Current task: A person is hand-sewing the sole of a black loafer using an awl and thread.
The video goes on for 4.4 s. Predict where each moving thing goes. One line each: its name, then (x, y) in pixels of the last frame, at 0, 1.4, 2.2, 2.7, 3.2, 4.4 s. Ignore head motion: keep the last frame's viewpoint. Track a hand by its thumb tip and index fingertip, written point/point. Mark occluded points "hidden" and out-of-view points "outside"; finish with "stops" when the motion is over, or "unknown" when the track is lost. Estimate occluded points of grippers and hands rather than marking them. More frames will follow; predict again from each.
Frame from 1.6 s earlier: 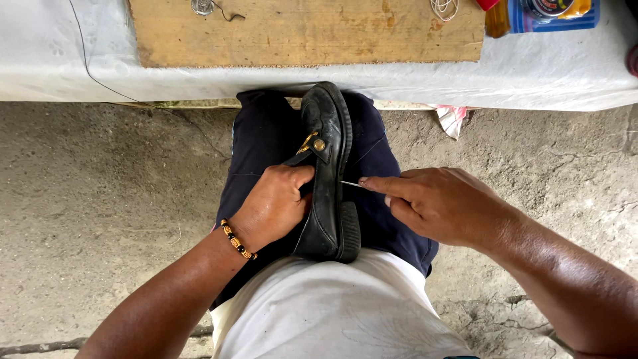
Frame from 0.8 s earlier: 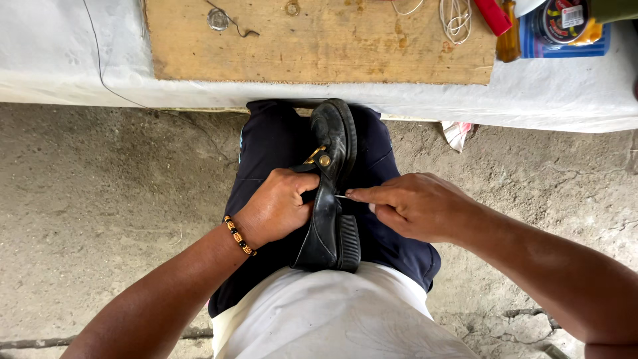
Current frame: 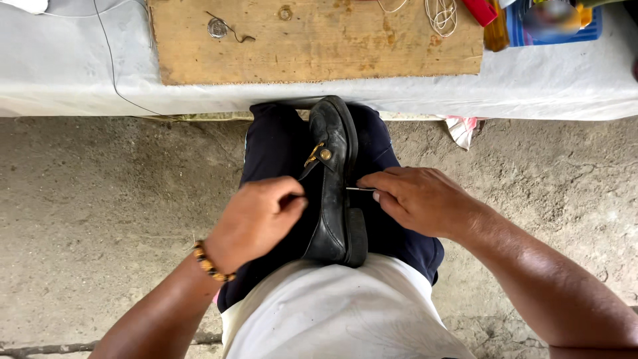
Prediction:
awl with wooden handle: (373, 190) (368, 189) (431, 182) (365, 192) (372, 177) (470, 226)
black sewing thread: hidden hidden (403, 166) (252, 166) (343, 178) (406, 189)
left hand: (301, 205)/(304, 203) (317, 201)/(327, 186) (330, 208)/(326, 170) (221, 160)/(208, 177) (268, 174)/(268, 165) (360, 197)/(365, 175)
right hand: (377, 191)/(357, 182) (349, 187)/(353, 192) (423, 164)/(415, 183) (336, 215)/(364, 201) (376, 175)/(369, 173) (475, 226)/(451, 193)

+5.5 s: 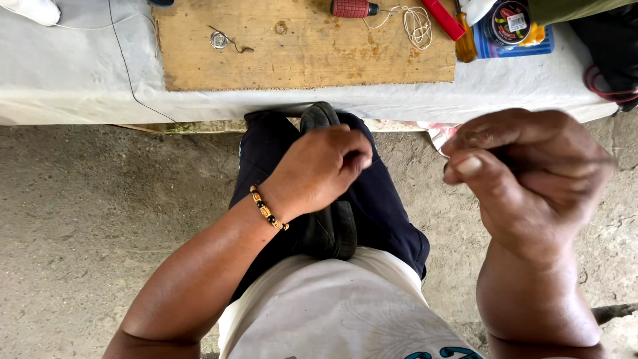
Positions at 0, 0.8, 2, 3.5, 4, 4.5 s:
awl with wooden handle: (454, 165) (358, 167) (449, 159) (371, 174) (396, 159) (435, 139)
black sewing thread: (409, 155) (363, 101) (408, 147) (360, 161) (374, 148) (388, 109)
left hand: (362, 160)/(362, 167) (350, 90)/(358, 79) (313, 135)/(317, 132) (281, 192)/(282, 168) (265, 151)/(273, 134) (266, 186)/(278, 168)
right hand: (465, 148)/(459, 138) (344, 170)/(340, 152) (453, 119)/(481, 95) (355, 177)/(353, 167) (384, 142)/(378, 143) (425, 134)/(445, 69)

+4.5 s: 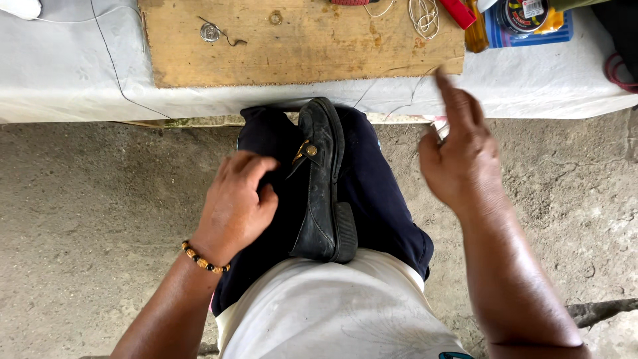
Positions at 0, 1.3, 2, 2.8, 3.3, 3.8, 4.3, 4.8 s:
awl with wooden handle: (441, 138) (355, 184) (354, 184) (381, 160) (373, 203) (383, 173) (390, 165) (381, 165)
black sewing thread: (391, 105) (288, 130) (285, 133) (359, 159) stops
left hand: (264, 187)/(275, 168) (290, 201)/(278, 192) (260, 163)/(232, 175) (327, 210)/(318, 203) (329, 218)/(320, 206) (329, 209)/(323, 199) stops
right hand: (431, 133)/(453, 62) (320, 194)/(347, 189) (331, 197)/(347, 195) (376, 166)/(371, 149) (382, 208)/(370, 175) (362, 187)/(361, 178) (366, 182)/(371, 174) (378, 179)/(371, 120)

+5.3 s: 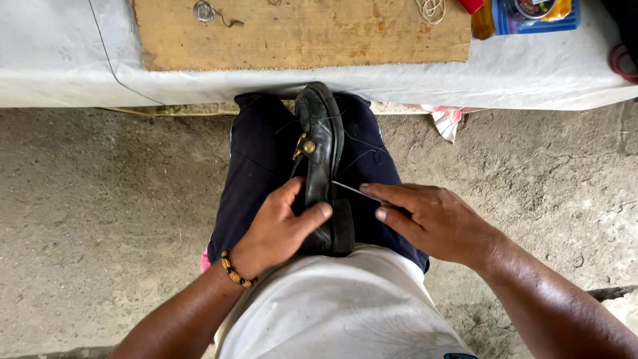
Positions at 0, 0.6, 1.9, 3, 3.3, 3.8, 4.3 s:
black loafer with gold buckle: (320, 170) (319, 168) (305, 147) (314, 171) (314, 177) (317, 170) (317, 168)
awl with wooden handle: (371, 197) (370, 198) (351, 186) (345, 187) (346, 187) (358, 183) (353, 186)
black sewing thread: (367, 152) (367, 152) (367, 152) (290, 167) (294, 169) (296, 166) (335, 173)
left hand: (325, 208)/(321, 192) (305, 200)/(317, 188) (317, 186)/(302, 191) (292, 205)/(293, 201) (294, 195)/(308, 186) (298, 197)/(310, 193) (317, 195)/(315, 162)
right hand: (379, 209)/(362, 184) (379, 204)/(361, 186) (367, 189)/(336, 179) (343, 184)/(335, 181) (337, 186)/(334, 187) (335, 185)/(358, 194) (348, 181)/(351, 200)

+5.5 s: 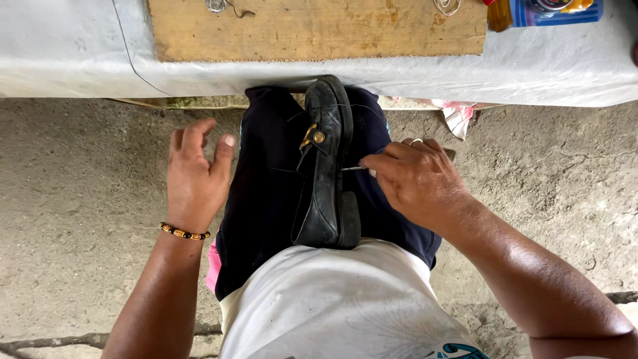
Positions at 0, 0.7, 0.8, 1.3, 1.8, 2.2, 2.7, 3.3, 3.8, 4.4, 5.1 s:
awl with wooden handle: (369, 168) (406, 184) (439, 191) (427, 173) (406, 154) (407, 128) (457, 133) (439, 133) (365, 179) (374, 181) (355, 173)
black sewing thread: (287, 171) (370, 162) (388, 169) (366, 129) (360, 158) (380, 78) (389, 138) (380, 143) (382, 62) (301, 172) (288, 170)
left hand: (223, 134)/(210, 123) (324, 165)/(329, 135) (356, 182)/(359, 155) (373, 128)/(379, 115) (346, 177)/(351, 104) (379, 125)/(377, 121) (359, 171)/(367, 154) (367, 113)/(343, 122) (289, 186)/(286, 174) (298, 198)/(301, 187) (275, 169)/(250, 172)
right hand: (376, 169)/(366, 166) (407, 181)/(389, 186) (434, 183)/(406, 193) (392, 197)/(390, 194) (378, 149)/(371, 142) (385, 125)/(388, 108) (414, 132)/(411, 116) (410, 135)/(432, 146) (358, 168)/(346, 160) (345, 186)/(353, 159) (330, 193)/(354, 190)

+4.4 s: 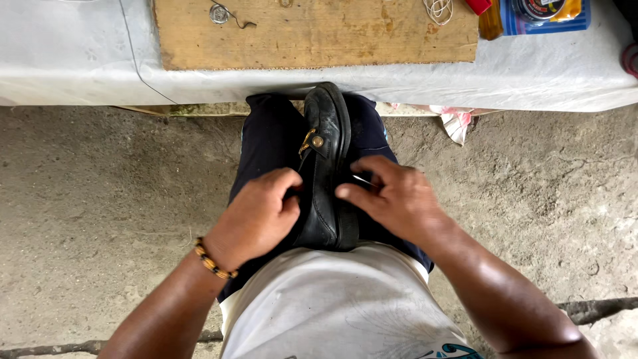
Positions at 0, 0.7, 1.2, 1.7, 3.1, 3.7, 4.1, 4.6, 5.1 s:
awl with wooden handle: (372, 183) (354, 176) (407, 164) (377, 179) (368, 191) (355, 189) (366, 188) stops
black sewing thread: (301, 175) (289, 174) (380, 146) (376, 149) stops
left hand: (298, 200)/(301, 189) (276, 171)/(252, 175) (291, 183)/(276, 174) (314, 192)/(323, 191) (323, 194)/(317, 200) (321, 192)/(318, 194) (312, 192)/(313, 192) (289, 182)/(293, 164) (291, 182)/(288, 176)
right hand: (344, 188)/(352, 162) (329, 195)/(353, 193) (394, 133)/(406, 112) (389, 185)/(368, 165) (393, 192)/(364, 187) (368, 189)/(342, 186) (370, 189)/(350, 181) (362, 183)/(354, 187) (361, 184)/(357, 189)

